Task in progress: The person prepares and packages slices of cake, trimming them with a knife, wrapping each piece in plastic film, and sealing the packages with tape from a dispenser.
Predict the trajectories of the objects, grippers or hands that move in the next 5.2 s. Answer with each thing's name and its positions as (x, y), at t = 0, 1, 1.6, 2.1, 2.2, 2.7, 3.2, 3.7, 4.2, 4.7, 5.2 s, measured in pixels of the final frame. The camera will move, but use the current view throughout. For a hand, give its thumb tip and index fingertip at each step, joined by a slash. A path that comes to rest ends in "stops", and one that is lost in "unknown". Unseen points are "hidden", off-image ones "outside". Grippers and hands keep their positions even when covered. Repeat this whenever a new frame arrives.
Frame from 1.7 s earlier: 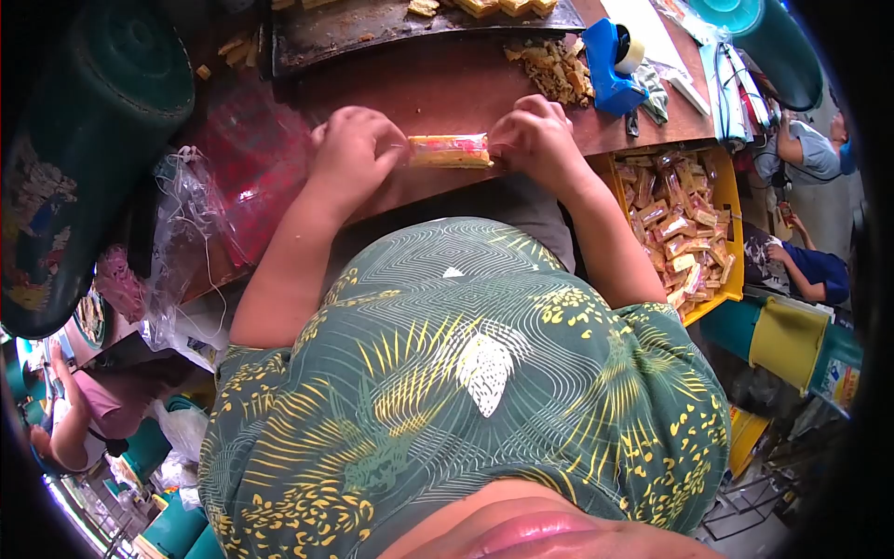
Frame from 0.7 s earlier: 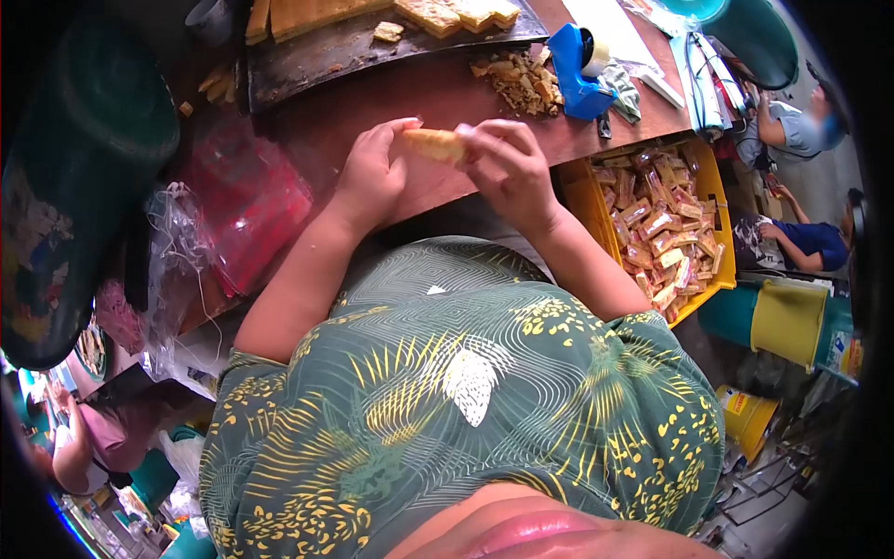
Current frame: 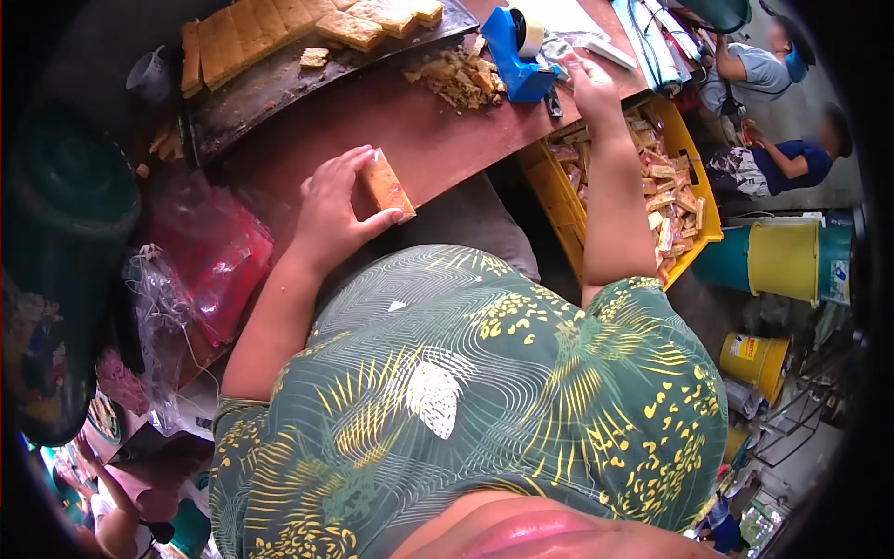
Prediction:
wrapped cake slice: (386, 186) (379, 183) (396, 186) (392, 188) (397, 189) (426, 191) hidden hidden hidden hidden hidden
yellow cake slice: (423, 10) (423, 10) (423, 10) (423, 10) (423, 10) (423, 10) (423, 10) (423, 10) (423, 10) (417, 2) (478, 58)
left hand: (394, 214)/(369, 152) (366, 205)/(367, 159) (376, 203)/(363, 181) (385, 206)/(367, 186) (385, 207)/(367, 188) (410, 221)/(398, 193) outside outside (232, 211)/(214, 214) (222, 216)/(211, 225) (195, 171)/(205, 155)
right hand: (559, 52)/(557, 51) (384, 195)/(389, 169) (538, 44)/(537, 57) (426, 142)/(431, 145) (360, 203)/(374, 201) (461, 208)/(456, 181) unknown

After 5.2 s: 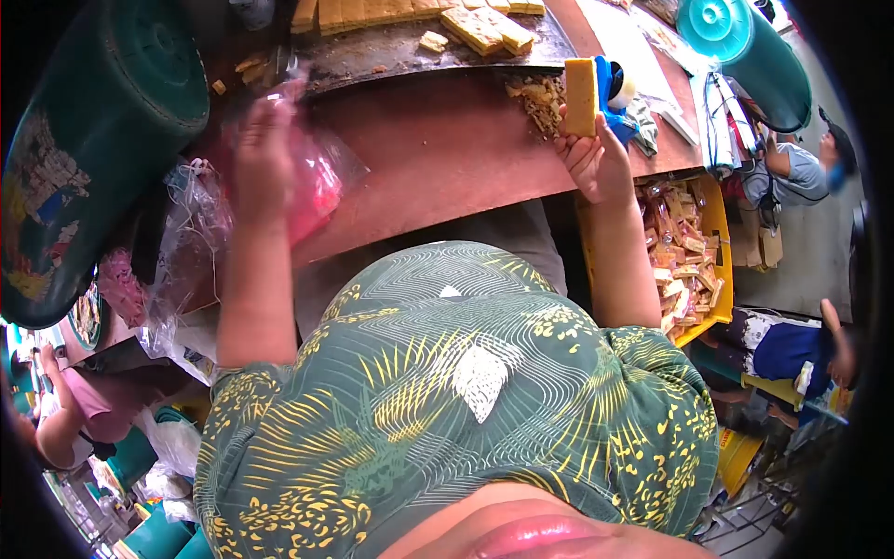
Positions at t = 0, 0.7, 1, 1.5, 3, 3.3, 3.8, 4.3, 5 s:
yellow cake slice: (580, 96) (434, 151) (440, 157) (440, 165) (444, 174) (444, 174) (442, 176) (447, 146) (451, 179)
clear plastic film with red print: (296, 119) (423, 178) (430, 183) (430, 158) (444, 168) (444, 173) (442, 175) (447, 146) (451, 179)
left hand: (283, 103)/(299, 92) (399, 198)/(382, 142) (401, 195)/(383, 141) (413, 112)/(395, 105) (408, 170)/(417, 160) (390, 178)/(383, 175) (393, 196)/(396, 192) (420, 134)/(420, 123) (455, 210)/(443, 146)
right hand: (602, 115)/(573, 102) (458, 166)/(436, 124) (463, 170)/(440, 128) (480, 228)/(473, 222) (473, 167)/(472, 161) (486, 172)/(494, 161) (489, 194)/(481, 185) (468, 204)/(482, 150) (563, 136)/(567, 116)

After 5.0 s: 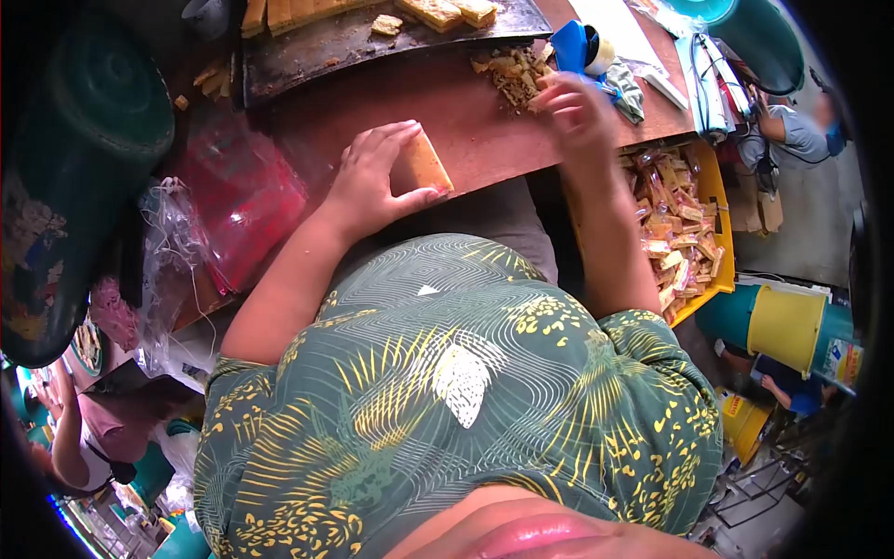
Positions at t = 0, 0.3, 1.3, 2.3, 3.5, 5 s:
right hand: (542, 106)/(544, 84) (603, 75)/(604, 84) (592, 69)/(596, 76) (599, 81)/(604, 72) (606, 70)/(607, 63) (611, 113)/(607, 119)

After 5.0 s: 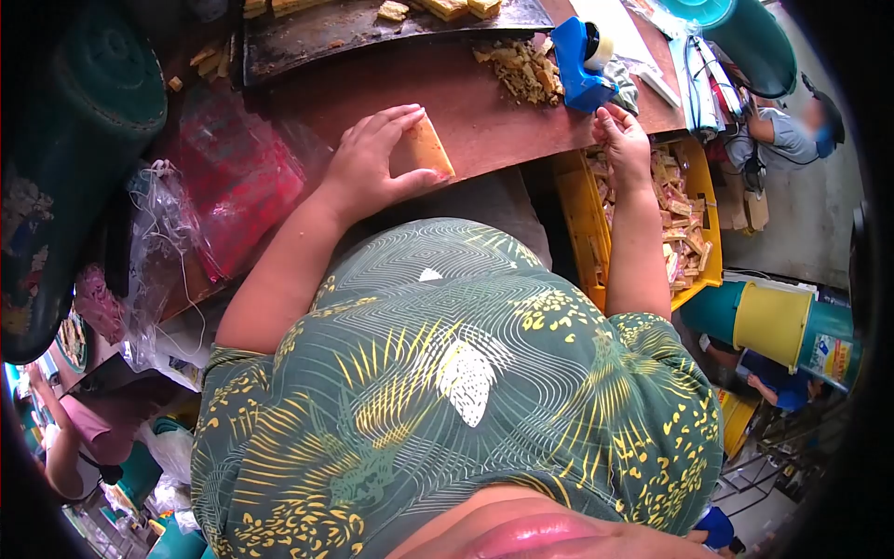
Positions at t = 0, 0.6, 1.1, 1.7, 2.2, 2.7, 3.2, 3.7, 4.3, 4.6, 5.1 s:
yellow cake slice: (429, 145) (427, 146) (428, 150) (439, 153) (429, 153) (454, 127) (480, 100) hidden hidden hidden hidden
yellow cake slice: (482, 6) (482, 6) (482, 6) (482, 6) (482, 6) (482, 6) (482, 6) outside (529, 24) (517, 70) (485, 71)
clear plastic film with red print: (429, 145) (427, 146) (428, 152) (439, 153) (429, 153) (453, 126) (477, 99) hidden hidden hidden hidden
clear plastic film with red print: hidden hidden hidden hidden hidden hidden hidden hidden hidden (250, 158) (222, 154)
left hand: (436, 180)/(419, 113) (435, 180)/(416, 115) (402, 165)/(418, 114) (417, 165)/(415, 130) (421, 169)/(411, 136) (428, 181)/(415, 145) (407, 172)/(395, 130) (263, 160)/(241, 165) (256, 156)/(239, 166) (248, 149)/(233, 158) (202, 137)/(210, 134)
right hand: (604, 105)/(599, 111) (568, 123)/(571, 128) (423, 141)/(437, 113) (624, 76)/(628, 79) (607, 105)/(612, 116) (403, 163)/(422, 152) (520, 118)/(512, 101) (491, 14)/outside (548, 42)/(527, 26) (535, 84)/(510, 68) (507, 86)/(485, 67)

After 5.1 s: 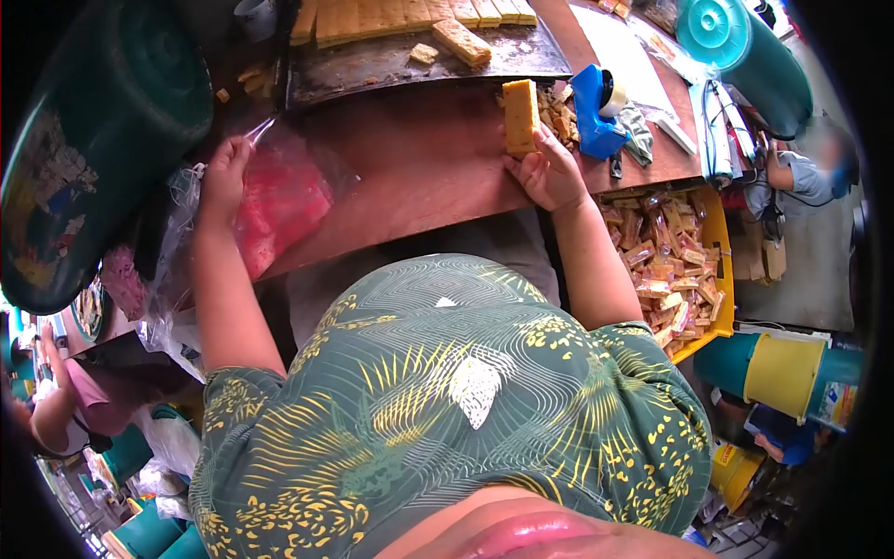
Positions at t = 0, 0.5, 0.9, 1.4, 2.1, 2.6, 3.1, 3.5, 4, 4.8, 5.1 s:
yellow cake slice: (520, 117) (519, 125) (433, 161) (443, 174) (443, 174) (454, 173) (454, 177) (453, 177) (454, 183) (471, 157) (464, 175)
clear plastic film with red print: (268, 165) (434, 192) (426, 185) (441, 171) (449, 164) (454, 177) (454, 174) (454, 175) (455, 182) (470, 158) (464, 176)
left hand: (250, 145)/(258, 145) (430, 201)/(427, 162) (405, 211)/(377, 163) (399, 178)/(378, 147) (445, 146)/(443, 132) (447, 180)/(463, 134) (412, 177)/(419, 171) (409, 175)/(401, 167) (407, 202)/(410, 195) (444, 157)/(456, 135) (468, 214)/(459, 144)
right hand: (539, 132)/(519, 113) (528, 141)/(520, 114) (458, 183)/(447, 140) (509, 218)/(507, 165) (488, 185)/(491, 174) (472, 185)/(477, 178) (493, 167)/(492, 166) (491, 179)/(499, 173) (504, 206)/(493, 195) (495, 184)/(501, 146) (479, 210)/(473, 185)

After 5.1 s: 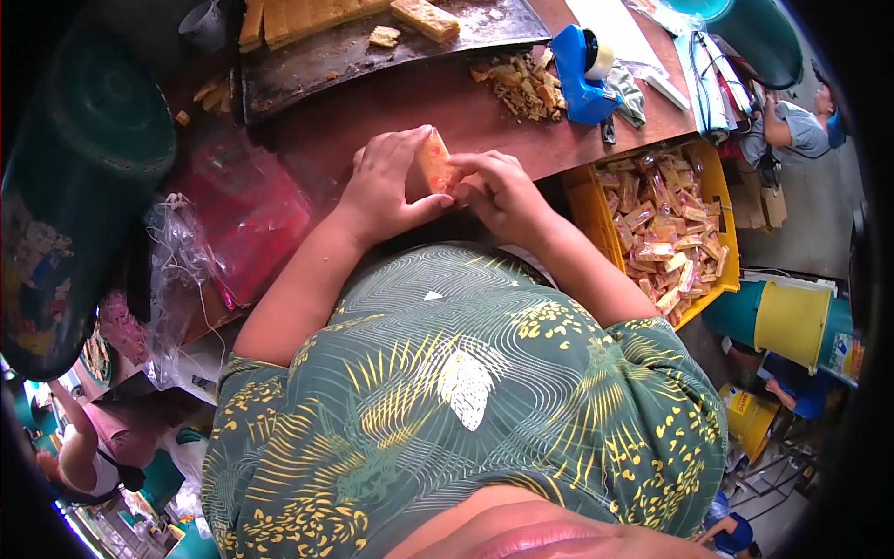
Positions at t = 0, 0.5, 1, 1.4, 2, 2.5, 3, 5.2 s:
yellow cake slice: (437, 164) (440, 167) (438, 169) (442, 168) (452, 170) (454, 170) (457, 169) hidden
clear plastic film with red print: (437, 164) (440, 167) (438, 169) (442, 170) (452, 170) (454, 170) (457, 169) hidden
left hand: (448, 203)/(428, 131) (441, 198)/(431, 135) (435, 193)/(431, 136) (417, 183)/(430, 136) (423, 184)/(426, 149) stops
right hand: (459, 197)/(449, 172) (605, 72)/(603, 87) (521, 150)/(519, 150) (438, 155)/(450, 114) (601, 67)/(601, 77) (600, 50)/(607, 75) (590, 57)/(601, 67) (602, 55)/(607, 51)

